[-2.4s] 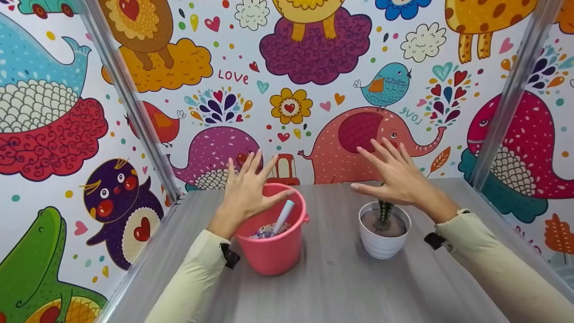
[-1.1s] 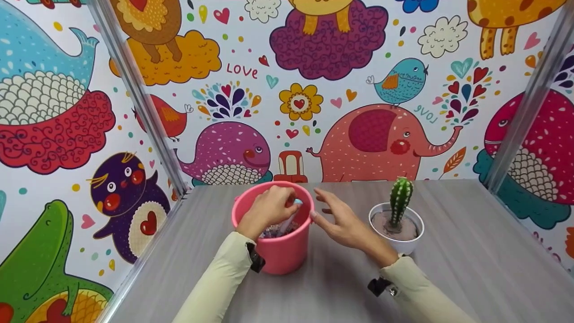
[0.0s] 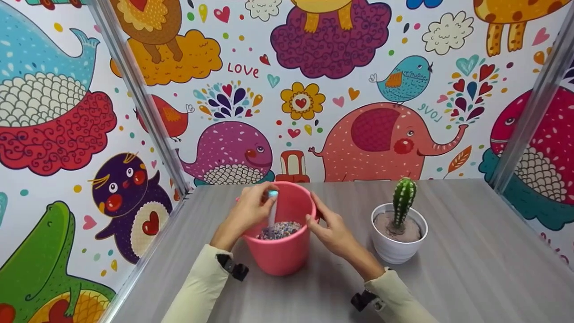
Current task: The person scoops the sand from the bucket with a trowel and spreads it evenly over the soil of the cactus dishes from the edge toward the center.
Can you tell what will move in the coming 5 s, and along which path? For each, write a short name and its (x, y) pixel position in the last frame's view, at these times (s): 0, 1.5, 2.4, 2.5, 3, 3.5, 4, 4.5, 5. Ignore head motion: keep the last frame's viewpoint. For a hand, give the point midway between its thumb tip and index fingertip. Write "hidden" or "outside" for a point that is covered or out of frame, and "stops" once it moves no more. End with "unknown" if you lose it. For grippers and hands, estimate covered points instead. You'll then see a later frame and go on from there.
light blue plastic trowel: (271, 218) (264, 227) (267, 231) (268, 231) (271, 232) (274, 228) (276, 222) (273, 219) (272, 215)
left hand: (277, 198) (257, 220) (255, 231) (256, 231) (264, 235) (268, 232) (266, 227) (262, 223) (261, 221)

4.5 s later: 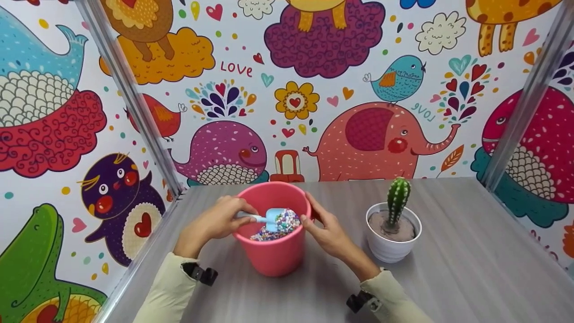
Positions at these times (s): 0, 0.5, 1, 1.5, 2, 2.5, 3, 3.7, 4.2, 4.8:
light blue plastic trowel: (267, 220) (266, 216) (267, 210) (272, 208) (283, 208) (300, 208) (315, 208) (332, 208) (344, 211) (348, 210)
left hand: (257, 224) (255, 222) (256, 217) (260, 214) (271, 213) (288, 215) (306, 214) (323, 213) (337, 216) (341, 213)
right hand: (303, 209) (303, 210) (302, 210) (308, 216) (333, 228) (372, 230) (404, 224) (398, 224) stops

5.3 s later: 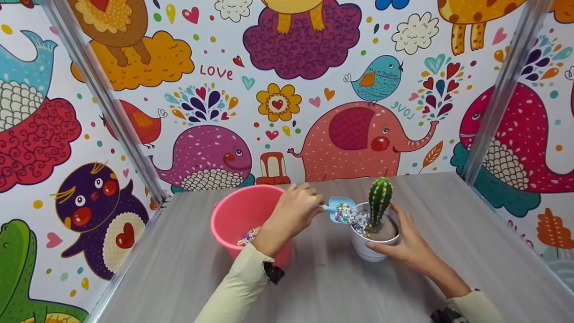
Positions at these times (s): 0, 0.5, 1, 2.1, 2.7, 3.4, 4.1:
light blue plastic trowel: (331, 209) (329, 207) (329, 206) (333, 207) (339, 206) (332, 206) (310, 203)
left hand: (325, 212) (323, 211) (323, 210) (326, 211) (331, 210) (323, 210) (298, 210)
right hand: (379, 225) (376, 226) (374, 227) (373, 227) (374, 229) (374, 228) (388, 209)

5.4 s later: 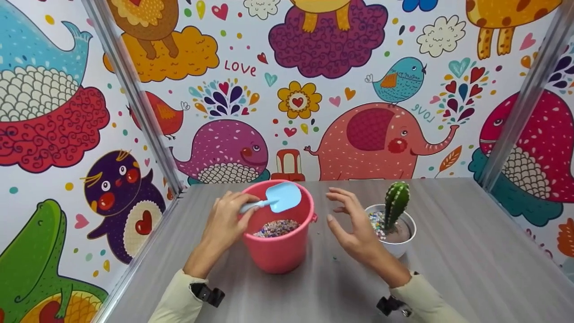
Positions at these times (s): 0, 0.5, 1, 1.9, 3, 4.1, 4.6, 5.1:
light blue plastic trowel: (271, 201) (269, 204) (258, 218) (263, 229) (271, 226) (272, 219) (272, 215) (272, 213)
left hand: (259, 208) (257, 210) (249, 215) (255, 223) (260, 228) (263, 224) stops
right hand: (325, 210) (303, 207) (304, 207) (305, 206) (305, 206) (305, 207) (304, 208) (313, 220)

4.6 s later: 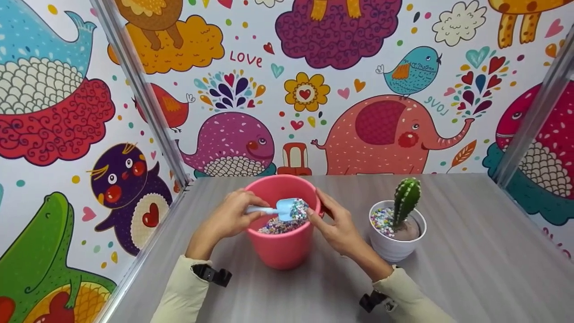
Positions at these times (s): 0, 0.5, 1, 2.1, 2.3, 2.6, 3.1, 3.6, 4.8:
light blue plastic trowel: (277, 211) (277, 209) (279, 201) (320, 197) (328, 202) (340, 206) (352, 213) stops
left hand: (268, 217) (267, 215) (267, 207) (307, 205) (316, 209) (328, 213) (341, 218) (348, 219) (345, 214)
right hand: (311, 204) (320, 216) (346, 228) (419, 223) (419, 214) (418, 211) (406, 226) (404, 226) (395, 229)

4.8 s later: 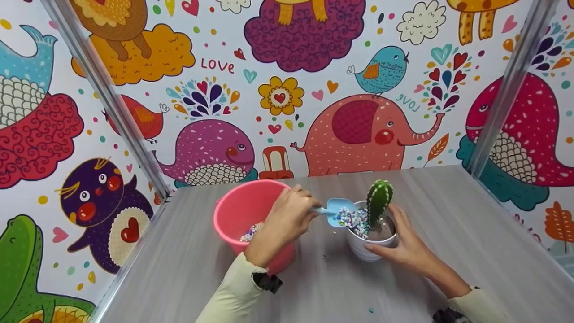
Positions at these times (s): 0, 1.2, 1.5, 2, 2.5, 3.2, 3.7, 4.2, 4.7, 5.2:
light blue plastic trowel: (330, 212) (332, 207) (330, 204) (330, 202) (326, 202) (302, 197) (280, 202) (260, 208) (253, 210) (255, 215)
left hand: (323, 216) (325, 210) (323, 208) (322, 206) (317, 206) (292, 205) (267, 211) (248, 217) (241, 217) (245, 221)
right hand: (374, 226) (372, 228) (372, 228) (372, 228) (374, 227) (386, 209) (381, 205) (343, 213) (306, 218) (285, 219)

